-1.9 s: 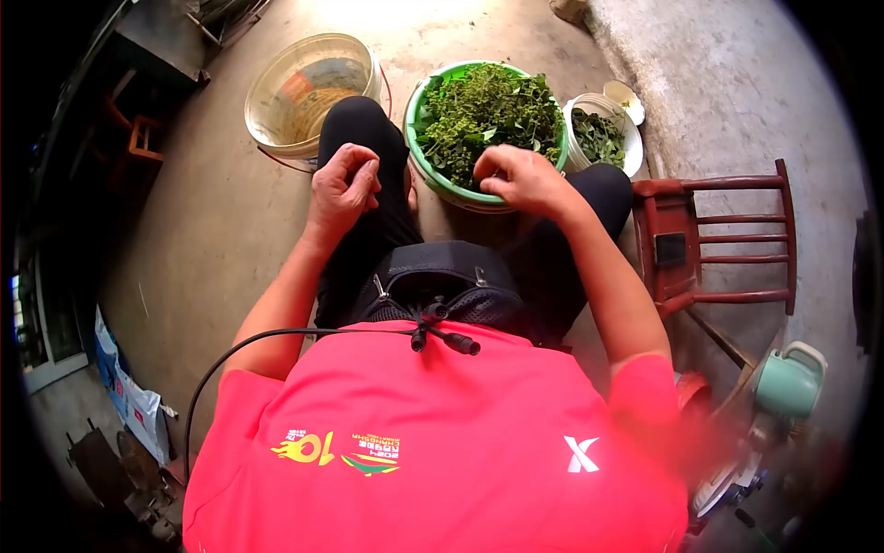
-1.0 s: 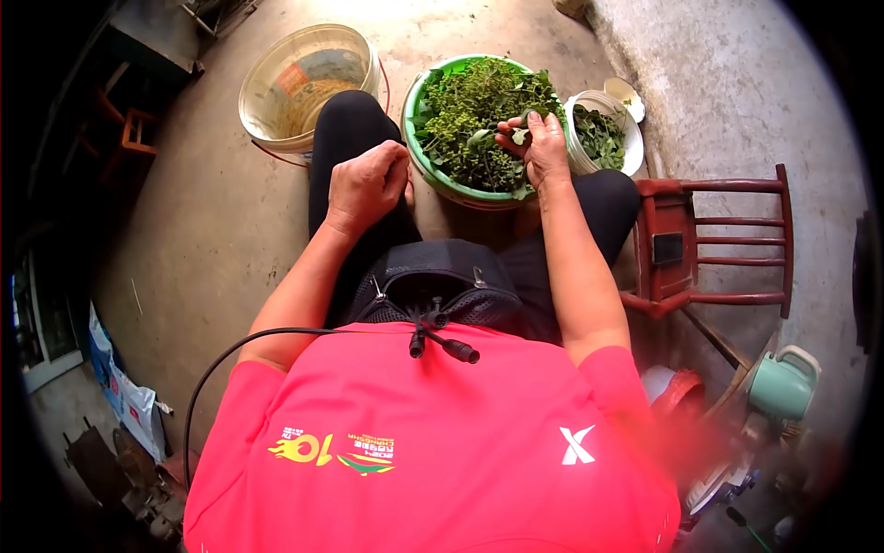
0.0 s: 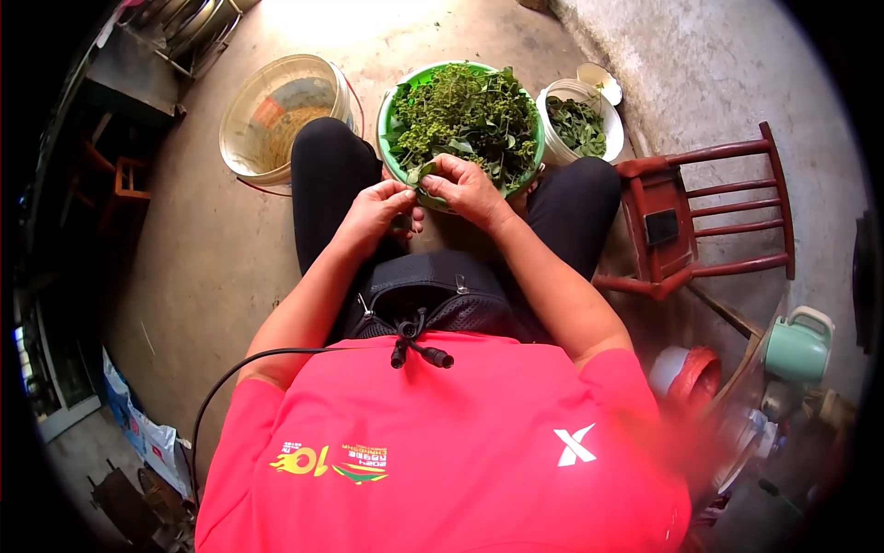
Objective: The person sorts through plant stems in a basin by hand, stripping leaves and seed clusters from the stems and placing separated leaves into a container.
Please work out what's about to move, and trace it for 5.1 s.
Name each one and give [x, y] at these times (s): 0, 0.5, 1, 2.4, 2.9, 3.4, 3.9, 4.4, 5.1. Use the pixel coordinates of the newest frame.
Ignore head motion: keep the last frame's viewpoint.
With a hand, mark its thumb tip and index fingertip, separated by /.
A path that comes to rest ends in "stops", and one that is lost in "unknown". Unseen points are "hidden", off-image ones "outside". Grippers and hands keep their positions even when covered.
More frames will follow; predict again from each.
large handful of green leaves: [427, 177] [464, 198] [472, 202] [451, 142] [454, 143] [481, 137] [494, 127] [499, 129] [496, 148]
small sprig of green seeds: hidden hidden hidden [433, 105] [445, 102] [420, 74] [434, 87] [431, 87] [411, 87]
left hand: [410, 188]/[413, 194] [415, 182]/[410, 174] [410, 161]/[413, 156] [425, 126]/[418, 113] [436, 122]/[431, 112] [397, 95]/[392, 88] [426, 110]/[416, 100] [426, 110]/[416, 100] [408, 111]/[395, 104]
right hand: [422, 185]/[422, 178] [463, 168]/[452, 178] [469, 173]/[458, 182] [455, 143]/[452, 129] [455, 145]/[454, 130] [475, 134]/[485, 128] [468, 116]/[476, 119] [478, 117]/[480, 117] [498, 128]/[499, 127]

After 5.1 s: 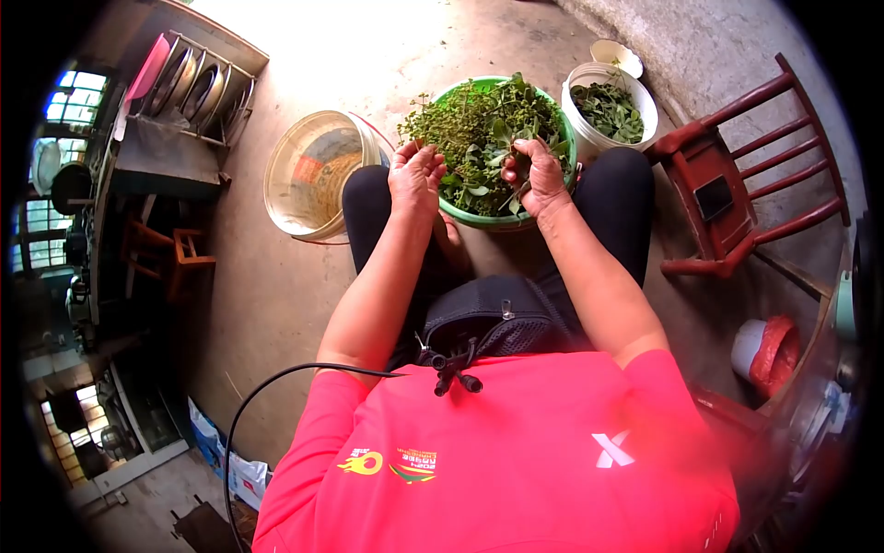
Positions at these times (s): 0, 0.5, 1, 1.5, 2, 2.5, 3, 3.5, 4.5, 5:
green plastic basin of stems: [495, 151] [495, 151] [495, 151] [495, 151] [495, 151] [493, 152] [492, 172] [498, 193] stops
large handful of green leaves: [522, 163] [533, 158] [528, 158] [506, 169] [514, 168] [531, 178] [545, 185] [547, 183] [554, 177] [529, 171]
small sprig of green seeds: [425, 122] [319, 119] hidden hidden hidden hidden hidden hidden hidden hidden
green seed cluster: hidden hidden hidden hidden hidden hidden hidden hidden [464, 142] [475, 163]
left hand: [429, 146]/[416, 142] [319, 135]/[309, 137] [450, 153]/[437, 149] [433, 145]/[430, 145] [478, 172]/[478, 163] [485, 228]/[486, 219] [495, 254]/[492, 251] [494, 277]/[489, 274] [450, 126]/[447, 123] [454, 161]/[450, 159]
right hand: [518, 142]/[519, 141] [531, 147]/[526, 130] [522, 140]/[518, 144] [484, 175]/[474, 173] [493, 153]/[487, 162] [518, 161]/[510, 170] [524, 171]/[517, 179] [527, 166]/[518, 171] [532, 175]/[522, 173] [488, 177]/[492, 169]

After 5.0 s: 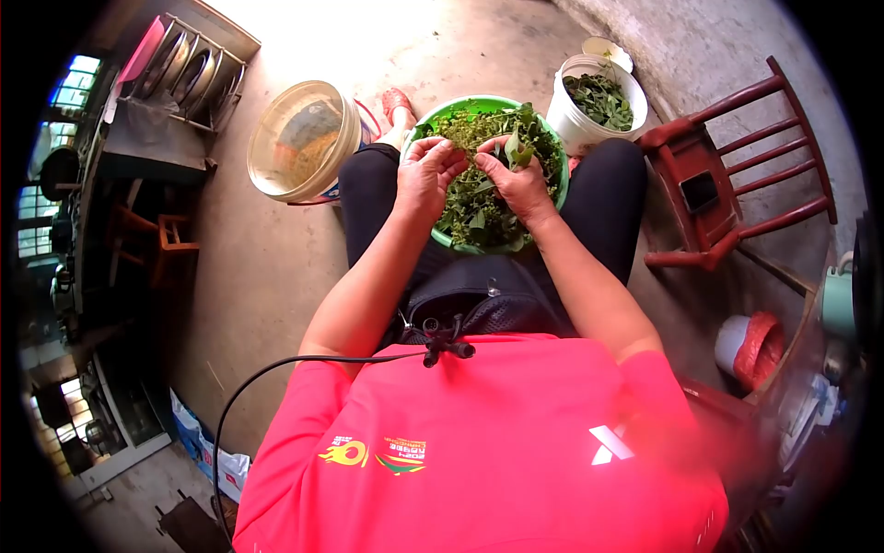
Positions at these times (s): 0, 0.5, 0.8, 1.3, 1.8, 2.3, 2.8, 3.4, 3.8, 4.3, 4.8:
green seed cluster: [466, 144] [467, 146] [474, 142] [484, 144] [482, 144] [472, 145] [468, 138] [476, 143] [479, 144] [472, 150] [332, 122]
left hand: [444, 142]/[441, 140] [467, 157]/[451, 131] [467, 151]/[465, 150] [478, 152]/[479, 150] [476, 149]/[476, 145] [477, 159]/[477, 142] [470, 157]/[471, 145] [483, 160]/[480, 138] [496, 161]/[487, 138] [486, 162]/[483, 148] [340, 111]/[331, 108]
right hand: [478, 156]/[482, 150] [480, 156]/[487, 153] [488, 146]/[492, 146] [506, 139]/[508, 137] [503, 138]/[501, 137] [488, 143]/[490, 141] [487, 148]/[485, 150] [488, 147]/[491, 148] [494, 136]/[495, 141] [503, 144]/[504, 147] [513, 142]/[511, 149]

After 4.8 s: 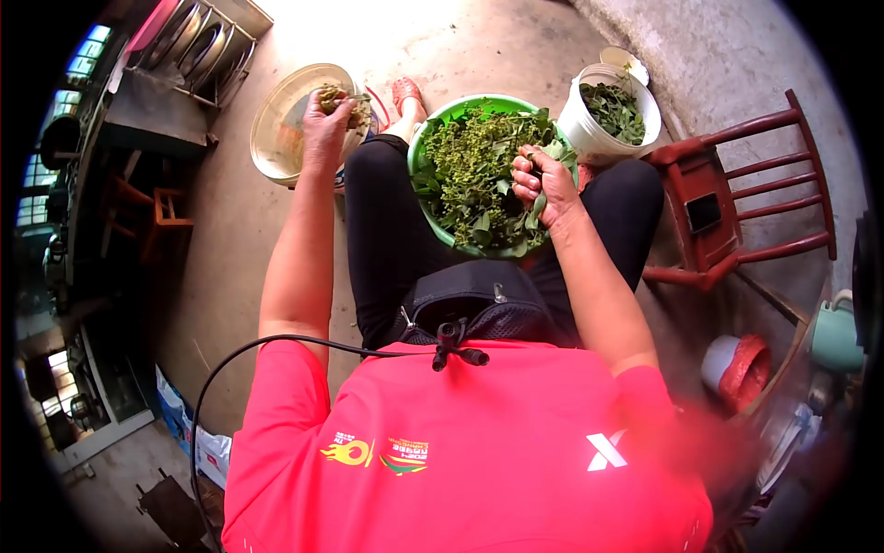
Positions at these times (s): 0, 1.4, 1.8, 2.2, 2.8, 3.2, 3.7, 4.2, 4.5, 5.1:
large handful of green leaves: [547, 169] [547, 174] [542, 170] [535, 167] [541, 173] [535, 175] [563, 174] [544, 168] [545, 170] [553, 136]
large bunch of green seed clusters: hidden [462, 161] [458, 157] [463, 166] [473, 169] [488, 161] [497, 164] [499, 160] [500, 150] [486, 152]
left hand: [353, 98]/[344, 94] [434, 137]/[433, 131] [426, 138]/[428, 132] [438, 154]/[438, 146] [448, 171]/[446, 162] [484, 176]/[481, 142] [477, 162]/[483, 145] [489, 175]/[488, 125] [499, 175]/[498, 140] [475, 178]/[482, 171]
right hand: [528, 147]/[527, 154] [529, 154]/[528, 159] [519, 154]/[522, 157] [502, 150]/[502, 162] [511, 161]/[514, 168] [505, 170]/[508, 174] [542, 158]/[537, 168] [521, 161]/[529, 155] [520, 161]/[525, 161] [531, 139]/[525, 116]

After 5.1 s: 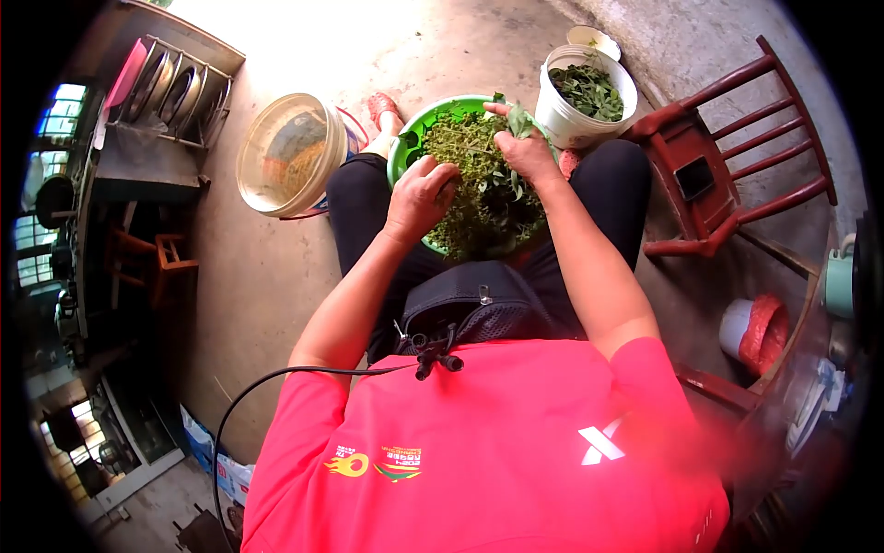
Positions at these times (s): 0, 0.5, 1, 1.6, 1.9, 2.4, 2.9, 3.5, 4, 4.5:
large handful of green leaves: [522, 127] [528, 139] [513, 142] [498, 143] [473, 150] [463, 154] [553, 116] [592, 88] hidden hidden
large bunch of green seed clusters: [456, 156] [432, 151] [422, 153] [428, 155] [429, 161] [434, 162] [430, 152] [416, 136] [304, 133] [305, 162]
left hand: [449, 184]/[454, 175] [416, 160]/[407, 151] [411, 156]/[399, 150] [426, 158]/[414, 154] [436, 163]/[427, 159] [444, 161]/[434, 156] [418, 151]/[412, 145] [388, 135]/[382, 134] [294, 129]/[282, 130] [369, 178]/[361, 169]
right hand: [500, 134]/[490, 112] [505, 141]/[498, 140] [491, 146]/[503, 148] [469, 157]/[460, 151] [460, 158]/[465, 150] [458, 166]/[461, 154] [538, 94]/[535, 99] [597, 56]/[609, 60] [617, 71]/[612, 76] [600, 112]/[597, 110]

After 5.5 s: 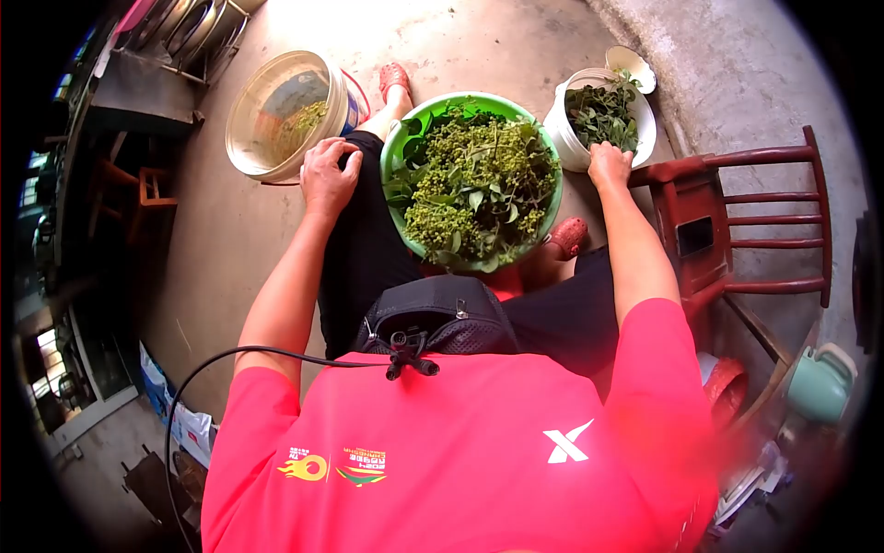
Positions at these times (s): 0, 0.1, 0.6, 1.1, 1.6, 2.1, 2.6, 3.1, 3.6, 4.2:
small white bucket of leaves: [601, 119] [597, 125] [592, 164] [592, 177] stops
small handful of green leaves: hidden hidden hidden hidden [471, 166] [515, 157] [509, 171] [461, 180] stops
left hand: [358, 154]/[353, 152] [358, 154]/[354, 152] [421, 237]/[438, 208] [418, 169]/[413, 154] [438, 195]/[434, 181] [411, 178]/[410, 173] [426, 189]/[418, 170] [467, 213]/[460, 191] [415, 159]/[421, 168] [439, 187]/[438, 184]
right hand: [597, 153]/[595, 156] [597, 161]/[594, 162] [579, 195]/[579, 192] [537, 185]/[534, 178] [480, 178]/[479, 162] [518, 154]/[512, 158] [515, 156]/[505, 163] [472, 178]/[466, 181] [457, 188]/[463, 177] [450, 193]/[453, 183]

